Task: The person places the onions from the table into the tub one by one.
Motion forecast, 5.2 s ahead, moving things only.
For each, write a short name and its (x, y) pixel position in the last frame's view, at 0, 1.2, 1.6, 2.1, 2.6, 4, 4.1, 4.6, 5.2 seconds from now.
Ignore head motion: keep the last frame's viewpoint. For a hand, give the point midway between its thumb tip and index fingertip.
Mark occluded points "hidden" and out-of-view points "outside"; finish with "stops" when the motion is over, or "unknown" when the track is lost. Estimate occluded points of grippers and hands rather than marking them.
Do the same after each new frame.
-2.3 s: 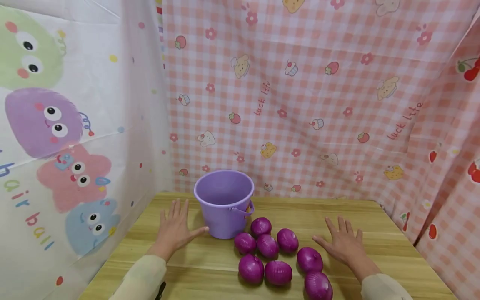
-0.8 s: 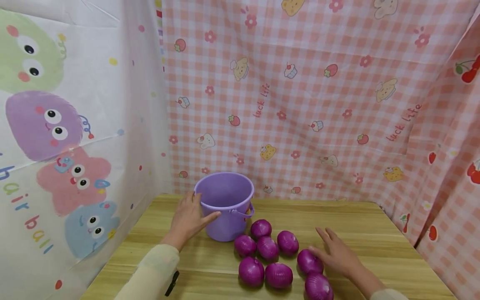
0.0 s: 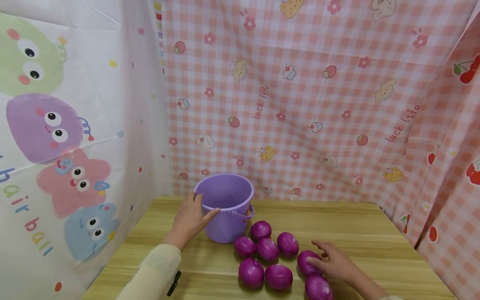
purple onion: (308, 262) (309, 262) (308, 262) (308, 261) (308, 261) (304, 257) (304, 255) (297, 229) (275, 203)
right hand: (305, 246) (303, 253) (303, 252) (302, 252) (302, 251) (297, 251) (298, 249) (290, 223) (272, 198)

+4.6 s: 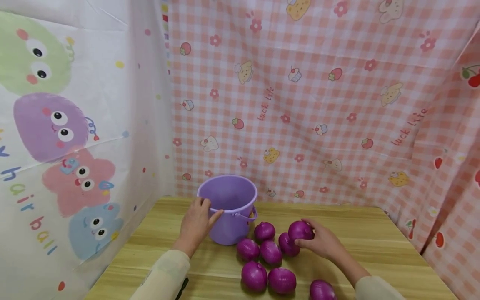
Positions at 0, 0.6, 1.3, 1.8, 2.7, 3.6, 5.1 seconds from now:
purple onion: (301, 232) (279, 206) (256, 190) (241, 188) (225, 207) hidden hidden
right hand: (294, 226) (276, 200) (254, 187) (239, 184) (242, 186) (266, 196) (319, 261)

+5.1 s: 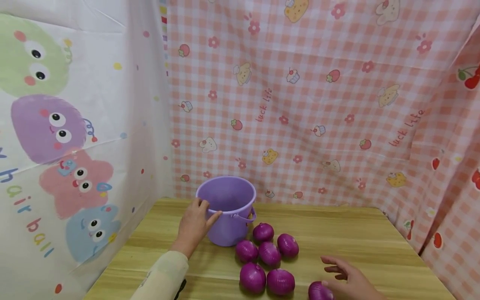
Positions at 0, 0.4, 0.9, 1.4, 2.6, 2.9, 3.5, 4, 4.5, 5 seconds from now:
purple onion: (320, 293) (320, 293) (320, 293) (318, 289) (290, 222) (283, 211) (268, 196) (253, 190) (241, 188) hidden
right hand: (318, 262) (323, 277) (319, 285) (313, 281) (285, 215) (279, 204) (264, 190) (251, 184) (240, 183) (247, 185)

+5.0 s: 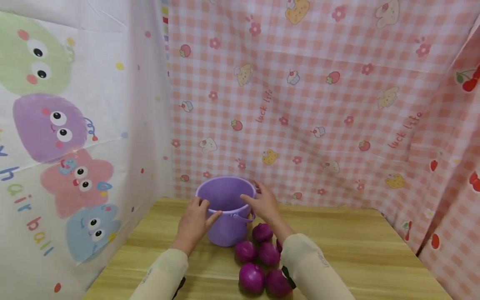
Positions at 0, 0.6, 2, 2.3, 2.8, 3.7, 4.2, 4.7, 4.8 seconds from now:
purple onion: (280, 246) (280, 246) (280, 246) (280, 246) (280, 246) (287, 247) (288, 246) (287, 239) (286, 236)
right hand: (247, 185) (261, 188) (289, 223) (288, 229) (287, 234) (285, 238) (286, 237) (285, 231) (284, 228)

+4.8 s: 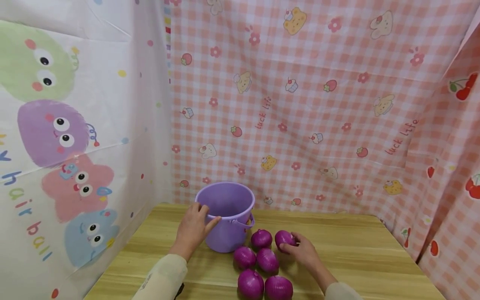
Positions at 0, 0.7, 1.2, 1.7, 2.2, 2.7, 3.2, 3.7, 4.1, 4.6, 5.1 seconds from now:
purple onion: (285, 241) (279, 224) (268, 209) (254, 198) (243, 195) hidden hidden hidden hidden hidden hidden
right hand: (283, 234) (276, 217) (265, 203) (251, 193) (242, 190) (241, 190) (245, 193) (245, 213) (254, 236) (277, 252) (284, 269)

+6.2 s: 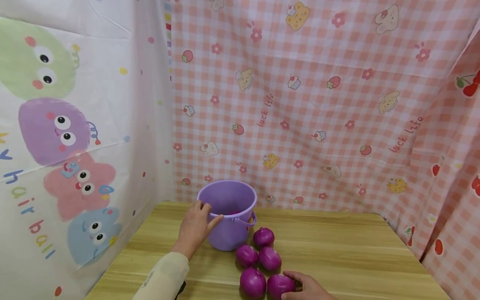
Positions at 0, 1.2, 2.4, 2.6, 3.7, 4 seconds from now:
purple onion: (281, 287) (282, 265) (265, 210) (263, 204) (241, 195) (230, 204)
right hand: (281, 278) (281, 255) (265, 205) (261, 199) (245, 184) (249, 186)

